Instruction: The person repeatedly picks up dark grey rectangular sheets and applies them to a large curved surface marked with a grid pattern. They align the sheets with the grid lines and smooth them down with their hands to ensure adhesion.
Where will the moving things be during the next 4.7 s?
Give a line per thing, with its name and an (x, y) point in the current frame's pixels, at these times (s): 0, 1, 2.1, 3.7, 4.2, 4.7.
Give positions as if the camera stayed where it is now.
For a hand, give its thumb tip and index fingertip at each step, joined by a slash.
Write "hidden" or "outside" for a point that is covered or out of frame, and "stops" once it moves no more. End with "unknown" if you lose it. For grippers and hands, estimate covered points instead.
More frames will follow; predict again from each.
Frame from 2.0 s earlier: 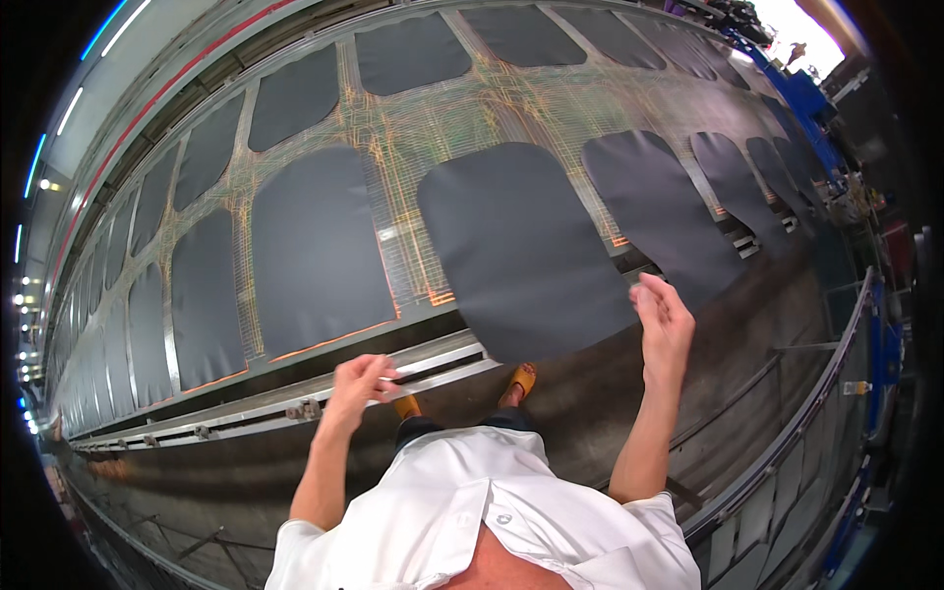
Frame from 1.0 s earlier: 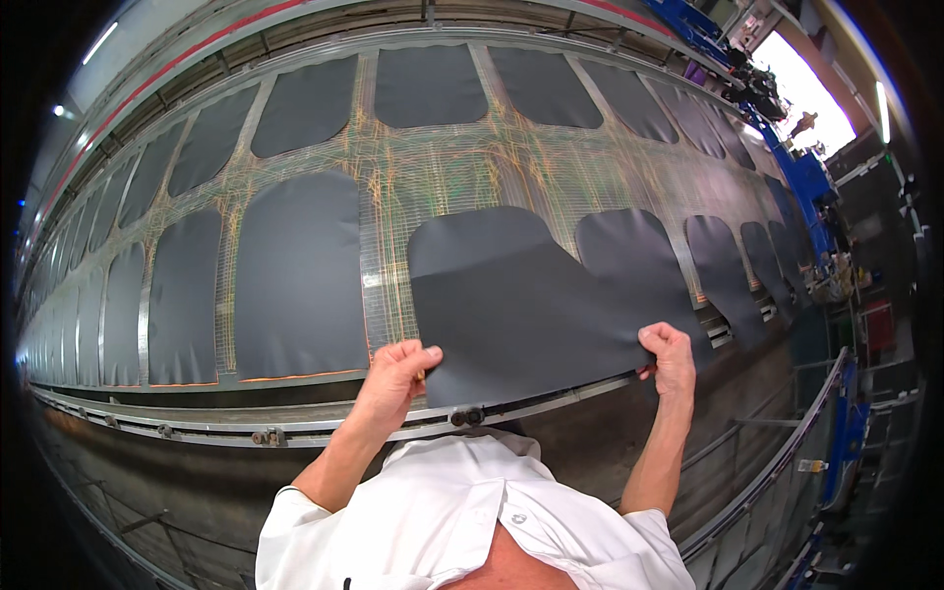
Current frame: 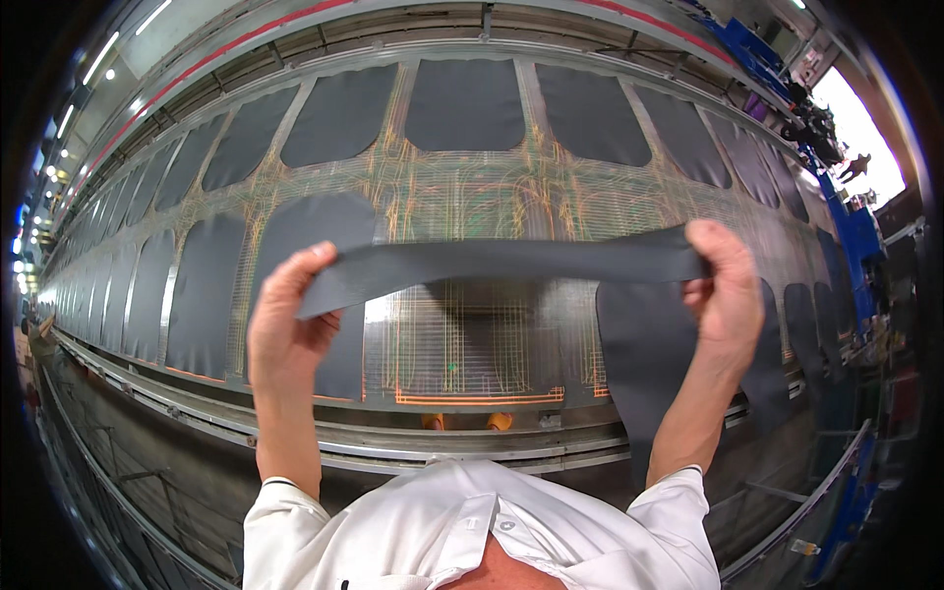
dark grey sheet: (494, 261) (486, 120) (475, 290) stops
left hand: (316, 243)/(322, 250) (329, 99)/(343, 96) (391, 364)/(386, 371) (380, 376)/(379, 385) (388, 380)/(386, 388) (401, 378)/(399, 391)
right hand: (700, 226)/(692, 229) (663, 109)/(663, 107) (551, 362)/(554, 368) (547, 375)/(553, 385) (553, 376)/(561, 385) (564, 377)/(570, 387)

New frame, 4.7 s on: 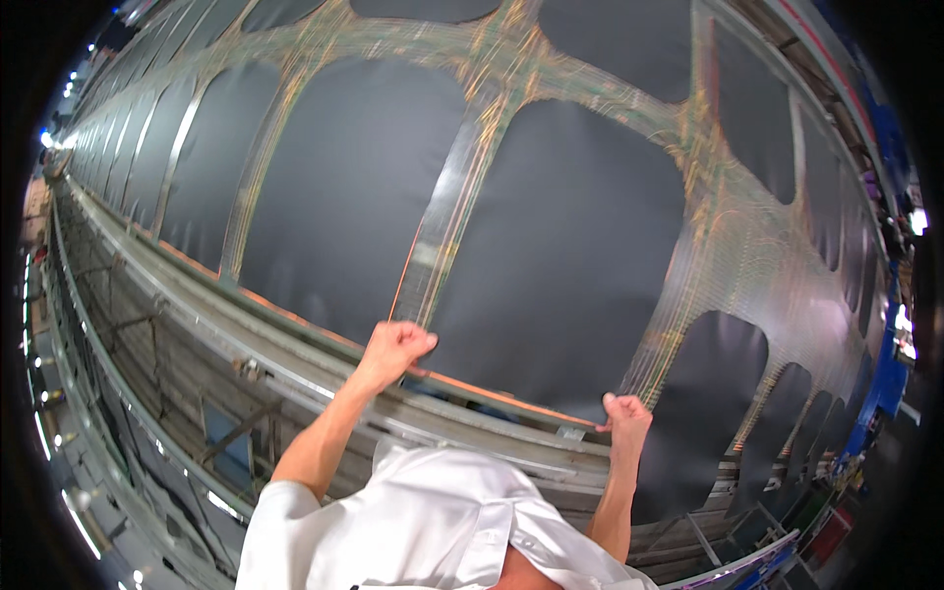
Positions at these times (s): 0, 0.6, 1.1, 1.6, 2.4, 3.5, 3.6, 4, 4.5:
left hand: (434, 336)/(427, 349) (425, 344)/(421, 351) (424, 350)/(413, 359) (421, 354)/(410, 362) (418, 358)/(407, 365) (420, 360)/(408, 367) (420, 360)/(408, 367) (418, 360)/(405, 367) (415, 351)/(404, 356)
right hand: (610, 394)/(610, 405) (603, 402)/(606, 410) (602, 406)/(605, 414) stops

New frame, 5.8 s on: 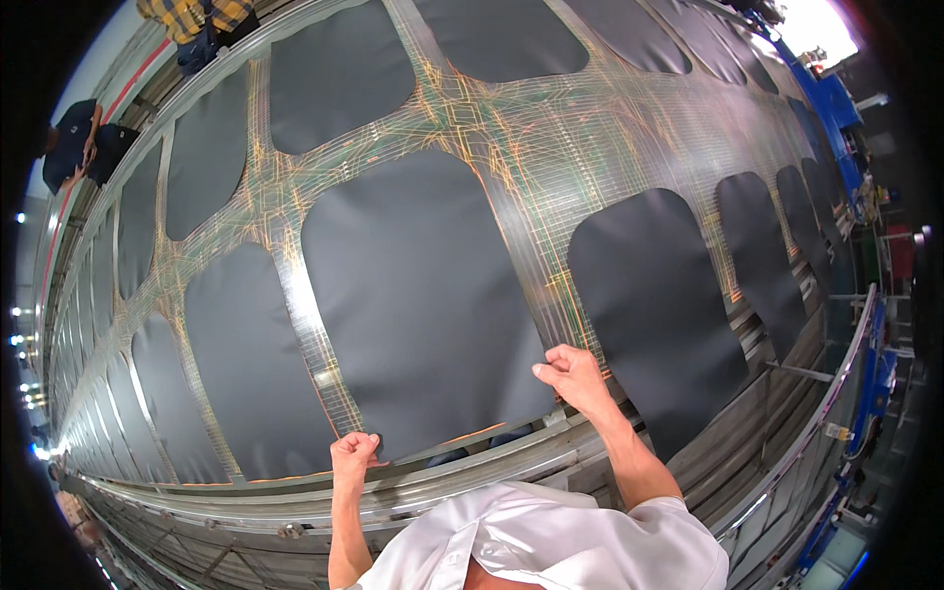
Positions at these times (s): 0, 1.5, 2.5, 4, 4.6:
right hand: (537, 367)/(546, 362) (477, 197)/(486, 194) (487, 191)/(495, 193) stops

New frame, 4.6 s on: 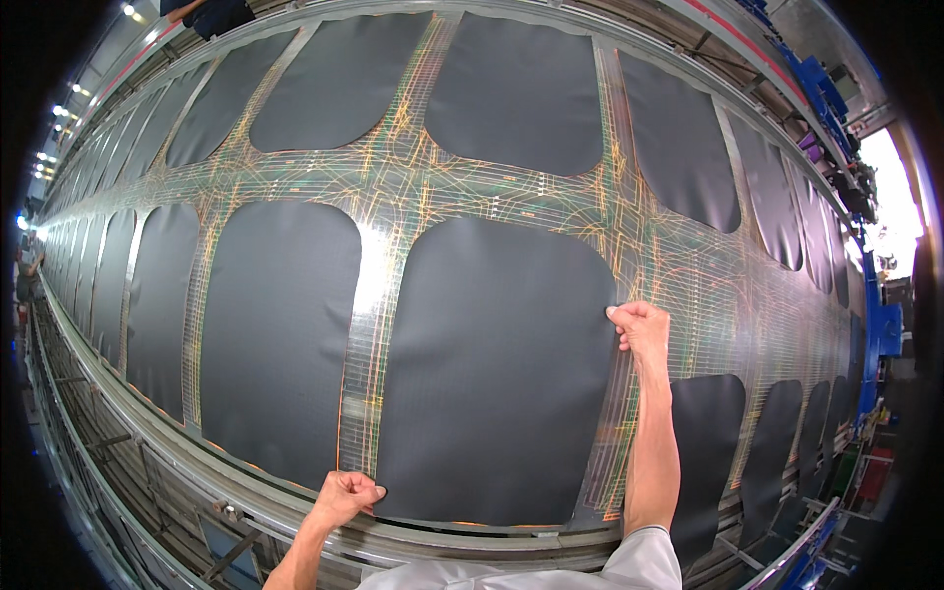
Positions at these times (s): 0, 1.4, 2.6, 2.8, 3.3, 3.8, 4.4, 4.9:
dark grey sheet: (497, 369) (489, 384) (503, 386) (504, 387) (501, 389) (494, 394) (493, 380) (494, 383)
right hand: (611, 309)/(618, 316) (610, 297)/(616, 300) (604, 304)/(610, 308) (604, 304)/(609, 308) (611, 300)/(622, 301) (490, 373)/(481, 333) (482, 275)/(485, 230) (421, 275)/(442, 227)

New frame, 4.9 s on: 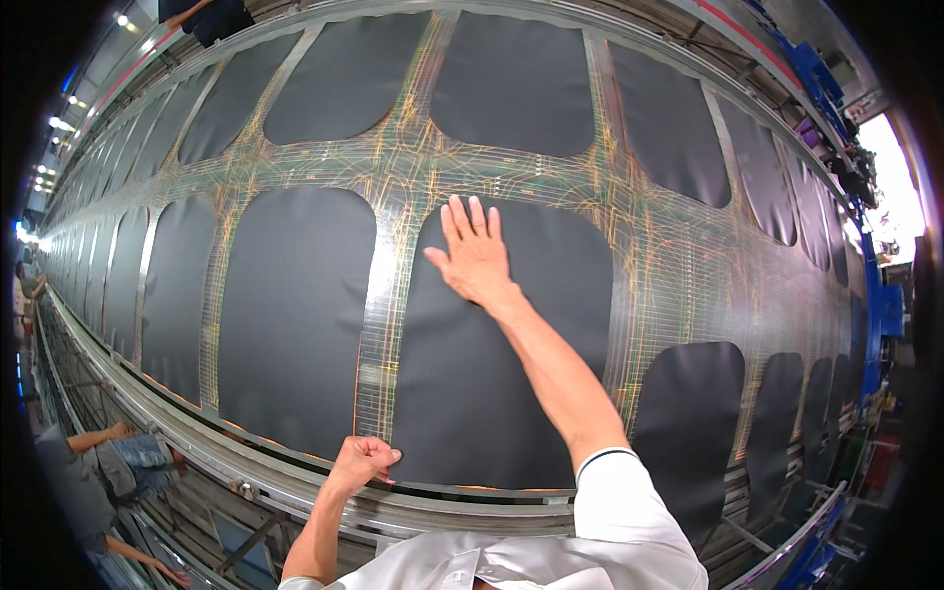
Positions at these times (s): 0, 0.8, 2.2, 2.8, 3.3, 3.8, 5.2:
dark grey sheet: (499, 347) (497, 349) (515, 372) stops
dark grey sheet: (693, 420) (693, 420) (693, 420) (693, 420) (693, 420) (693, 420) (655, 416)
left hand: (399, 452)/(392, 460) (396, 455)/(393, 460) (384, 428)/(372, 415) (469, 476)/(488, 443) (439, 505)/(433, 468) (460, 487)/(455, 451) (603, 523)/(592, 509)
right hand: (429, 252)/(446, 208) (484, 282)/(499, 238) (497, 407)/(552, 386) (528, 481)/(564, 449) (498, 485)/(500, 447) (507, 500)/(503, 466) (698, 498)/(706, 490)

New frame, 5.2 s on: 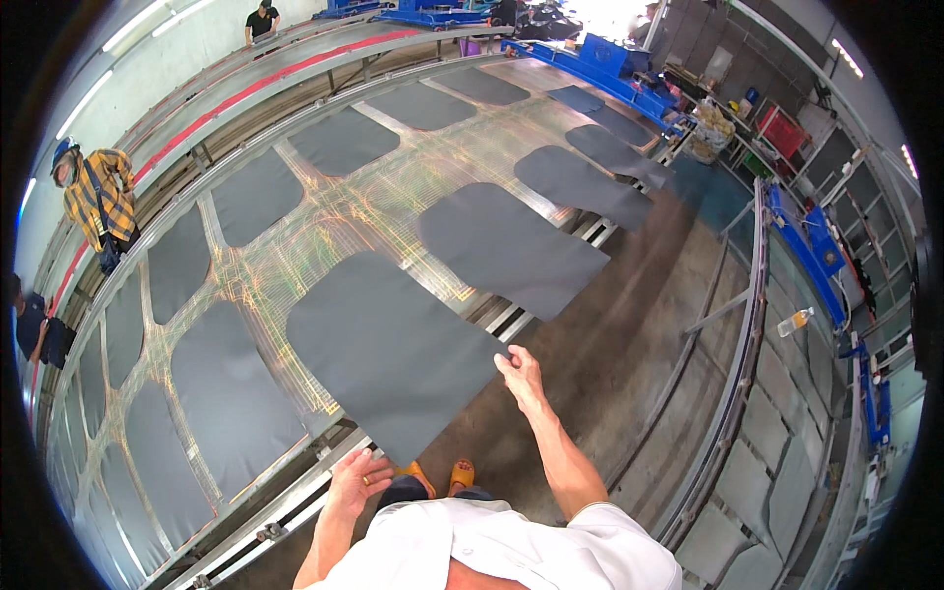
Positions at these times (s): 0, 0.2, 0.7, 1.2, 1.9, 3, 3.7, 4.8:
dark grey sheet: (391, 351) (391, 352) (386, 345) (371, 316) (344, 284) (288, 249) (290, 210) (281, 200)
left hand: (366, 450)/(370, 450) (378, 441)/(386, 445) (371, 405)/(369, 418) (310, 382)/(320, 383) (243, 342)/(251, 346) (183, 273)/(191, 278) (113, 282)/(128, 271) (163, 222)/(175, 218)
right hand: (495, 359)/(511, 347) (502, 341)/(514, 337) (489, 330)/(495, 334) (438, 262)/(444, 272) (388, 196)/(393, 208) (339, 123)/(344, 135) (344, 73)/(340, 91) (343, 101)/(338, 106)

